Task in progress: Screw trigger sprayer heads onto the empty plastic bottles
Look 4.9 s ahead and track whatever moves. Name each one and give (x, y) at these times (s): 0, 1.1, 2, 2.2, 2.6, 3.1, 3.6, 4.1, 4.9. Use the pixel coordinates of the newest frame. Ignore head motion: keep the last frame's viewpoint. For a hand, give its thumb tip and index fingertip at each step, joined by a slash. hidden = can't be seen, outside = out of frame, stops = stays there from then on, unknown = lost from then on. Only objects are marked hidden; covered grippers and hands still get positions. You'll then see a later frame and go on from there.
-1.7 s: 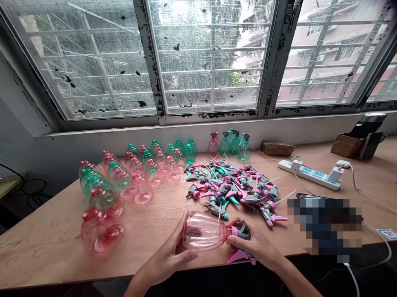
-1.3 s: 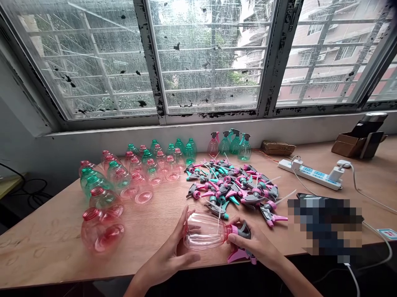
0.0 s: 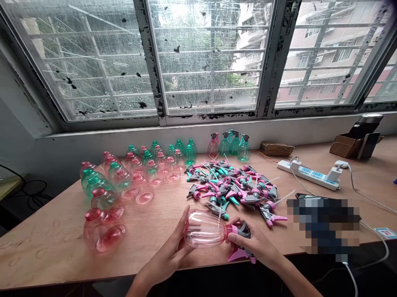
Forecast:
clear pink plastic bottle: (205, 229) (206, 229) (206, 230) (206, 231) (207, 230) (206, 230) (208, 230) (207, 230) (211, 247)
pink and gray trigger sprayer: (242, 236) (242, 235) (241, 235) (241, 235) (242, 235) (242, 234) (243, 234) (242, 234) (252, 253)
left hand: (196, 244)/(186, 206) (197, 248)/(186, 206) (199, 251)/(189, 208) (200, 252)/(188, 207) (198, 250)/(189, 208) (197, 248)/(189, 208) (197, 252)/(189, 210) (196, 250)/(189, 209) (201, 273)/(192, 217)
right hand: (228, 235)/(230, 230) (229, 233)/(230, 228) (229, 233)/(229, 228) (229, 234)/(229, 229) (229, 233)/(229, 228) (229, 233)/(229, 229) (231, 229)/(231, 228) (230, 231)/(230, 228) (237, 241)/(238, 241)

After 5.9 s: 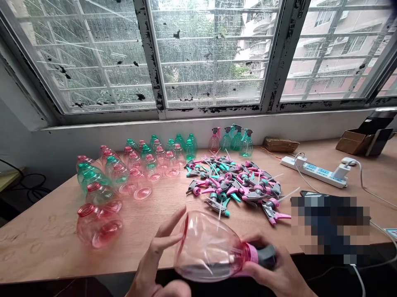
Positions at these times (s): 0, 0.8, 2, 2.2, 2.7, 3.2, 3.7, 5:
clear pink plastic bottle: (207, 247) (208, 239) (232, 142) stops
pink and gray trigger sprayer: (261, 257) (262, 257) (251, 130) (241, 132) (236, 131) stops
clear pink plastic bottle: (97, 226) (97, 226) (97, 226) (97, 226) (97, 226) (97, 226) (191, 212) (186, 211)
left hand: (184, 278)/(185, 239) (189, 275)/(185, 222) (185, 233)/(180, 204) (185, 235)/(181, 204) (187, 237)/(185, 206) (110, 211)/(92, 198) (198, 215)/(188, 189) (194, 217)/(180, 193)
right hand: (243, 264)/(240, 251) (240, 259)/(236, 257) (246, 136)/(250, 131) (242, 135)/(244, 131) (234, 135)/(239, 131) (239, 141)/(244, 136) (226, 193)/(215, 188) (268, 179)/(250, 170)

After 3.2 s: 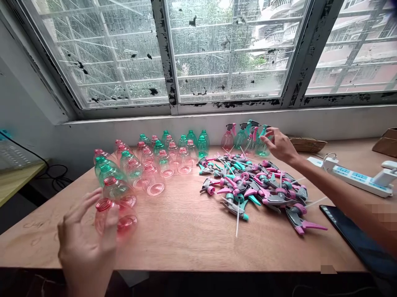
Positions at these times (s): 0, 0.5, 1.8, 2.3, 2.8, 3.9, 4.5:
clear pink plastic bottle: (114, 221) (208, 212) (201, 210) (223, 225) (225, 230) (230, 231) (228, 232)
pink and gray trigger sprayer: hidden hidden (294, 189) (272, 227) (274, 228) (281, 232) (281, 234)
left hand: (127, 207)/(109, 192) (216, 216)/(207, 188) (211, 217)/(197, 191) (230, 247)/(225, 210) (223, 245)/(208, 202) (226, 257)/(206, 201) (226, 258)/(207, 202)
right hand: (260, 137)/(264, 132) (244, 194)/(232, 187) (315, 184)/(287, 170) (284, 215)/(263, 215) (256, 235)/(253, 222) (259, 236)/(258, 237) (258, 237)/(255, 236)

